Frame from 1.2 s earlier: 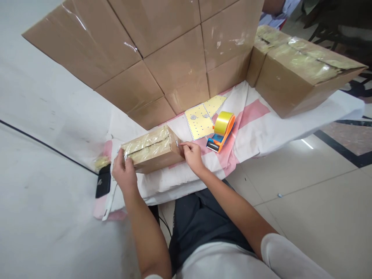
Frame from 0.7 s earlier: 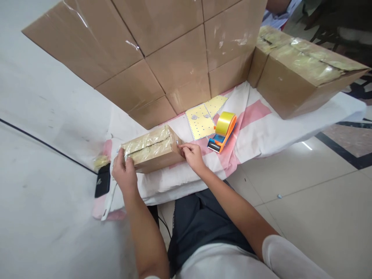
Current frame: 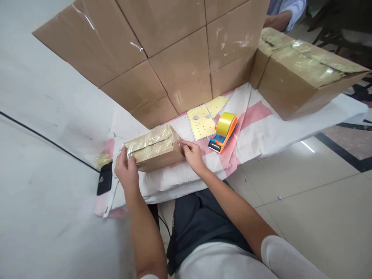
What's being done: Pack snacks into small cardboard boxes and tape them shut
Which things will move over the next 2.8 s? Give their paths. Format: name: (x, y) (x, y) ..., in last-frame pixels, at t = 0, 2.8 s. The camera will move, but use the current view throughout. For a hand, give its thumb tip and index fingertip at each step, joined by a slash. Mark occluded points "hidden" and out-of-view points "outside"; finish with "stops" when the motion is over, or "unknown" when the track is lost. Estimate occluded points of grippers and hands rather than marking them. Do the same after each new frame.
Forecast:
small taped cardboard box: (155, 150) (348, 92)
left hand: (131, 157)/(126, 147) (154, 165)/(157, 156)
right hand: (184, 146)/(177, 144) (313, 115)/outside

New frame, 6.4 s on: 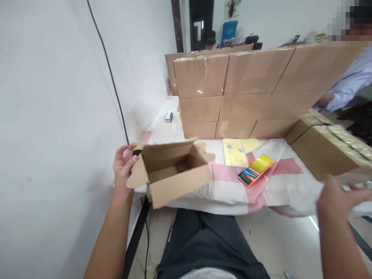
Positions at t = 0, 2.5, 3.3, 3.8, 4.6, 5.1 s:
small cardboard box with flaps: (173, 170) (196, 153) (196, 158) stops
green and silver snack packet: (169, 117) (158, 119) (192, 156) (196, 160) stops
left hand: (137, 157)/(128, 147) (156, 117)/(152, 110) (187, 161)/(186, 155) (186, 160)/(188, 158) (199, 153)/(202, 150) (170, 146)/(158, 137)
right hand: (318, 169)/outside (211, 169)/(216, 158) (209, 177)/(214, 160) (209, 176)/(214, 158) (209, 176)/(214, 158) (222, 169)/(219, 155)

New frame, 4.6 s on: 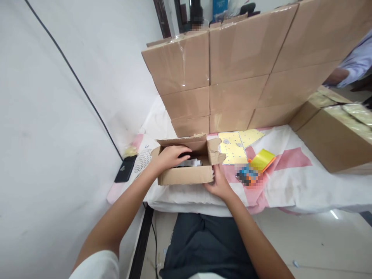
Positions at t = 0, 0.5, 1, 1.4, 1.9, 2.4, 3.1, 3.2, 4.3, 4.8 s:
orange and blue tape dispenser with yellow roll: (256, 167) (256, 167) (256, 167) (256, 167) (256, 167) (250, 166) (232, 150) (232, 151) (234, 153) (234, 155)
left hand: (189, 155)/(193, 152) (154, 152)/(141, 144) (175, 182)/(175, 162) (169, 158)/(165, 148) (189, 168)/(187, 159) (189, 168)/(187, 153) (203, 165)/(197, 157) (204, 164)/(196, 152) (235, 167)/(237, 166) (235, 172)/(237, 170)
right hand: (203, 180)/(207, 159) (215, 173)/(211, 157) (210, 156)/(209, 141) (209, 148)/(209, 131) (269, 161)/(281, 154) (245, 158)/(248, 155) (233, 140)/(230, 141) (238, 139)/(231, 141) (241, 141)/(235, 148) (239, 138)/(238, 149)

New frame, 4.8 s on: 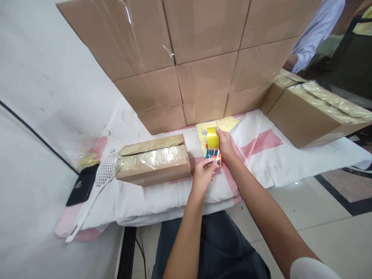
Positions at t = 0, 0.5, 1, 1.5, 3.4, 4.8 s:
strip of clear tape: (214, 157) (215, 159) (215, 161) (215, 161) (214, 170) (211, 174)
left hand: (216, 163)/(218, 160) (216, 164)/(218, 162) (217, 165)/(218, 163) (216, 167)/(217, 163) (213, 187)/(217, 182) (216, 181)/(211, 188)

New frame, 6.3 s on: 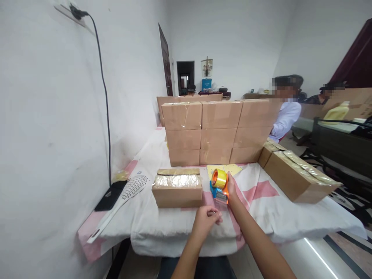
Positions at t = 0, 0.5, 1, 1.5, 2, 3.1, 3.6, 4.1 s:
left hand: (223, 213)/(219, 217) (222, 208)/(219, 216) (224, 202)/(222, 213) (221, 198)/(217, 212) (222, 203)/(218, 212) (222, 206)/(212, 215) (223, 204)/(214, 217) (229, 203)/(224, 215)

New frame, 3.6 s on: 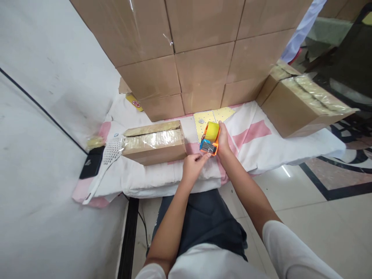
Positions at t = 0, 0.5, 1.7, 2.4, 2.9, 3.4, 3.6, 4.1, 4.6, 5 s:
orange and blue tape dispenser with yellow roll: (210, 138) (213, 139) (217, 140) (217, 141) (218, 140) (230, 137) (234, 134) (226, 184) stops
strip of clear tape: (206, 155) (210, 155) (208, 157) (207, 158) (207, 158) (207, 165) (201, 166) (183, 176) (181, 222) (187, 219)
left hand: (210, 153)/(200, 166) (216, 152)/(210, 163) (207, 152)/(207, 165) (205, 153)/(208, 165) (205, 151)/(206, 168) (207, 160)/(206, 174) (201, 156)/(203, 169) (182, 174)/(194, 173) (198, 229)/(200, 207) (186, 229)/(182, 207)
right hand: (221, 119)/(209, 126) (216, 120)/(206, 129) (220, 117)/(206, 130) (218, 118)/(207, 130) (220, 116)/(205, 126) (232, 113)/(217, 125) (237, 114)/(229, 120) (224, 136)/(224, 141) (176, 225)/(181, 243) (192, 224)/(203, 242)

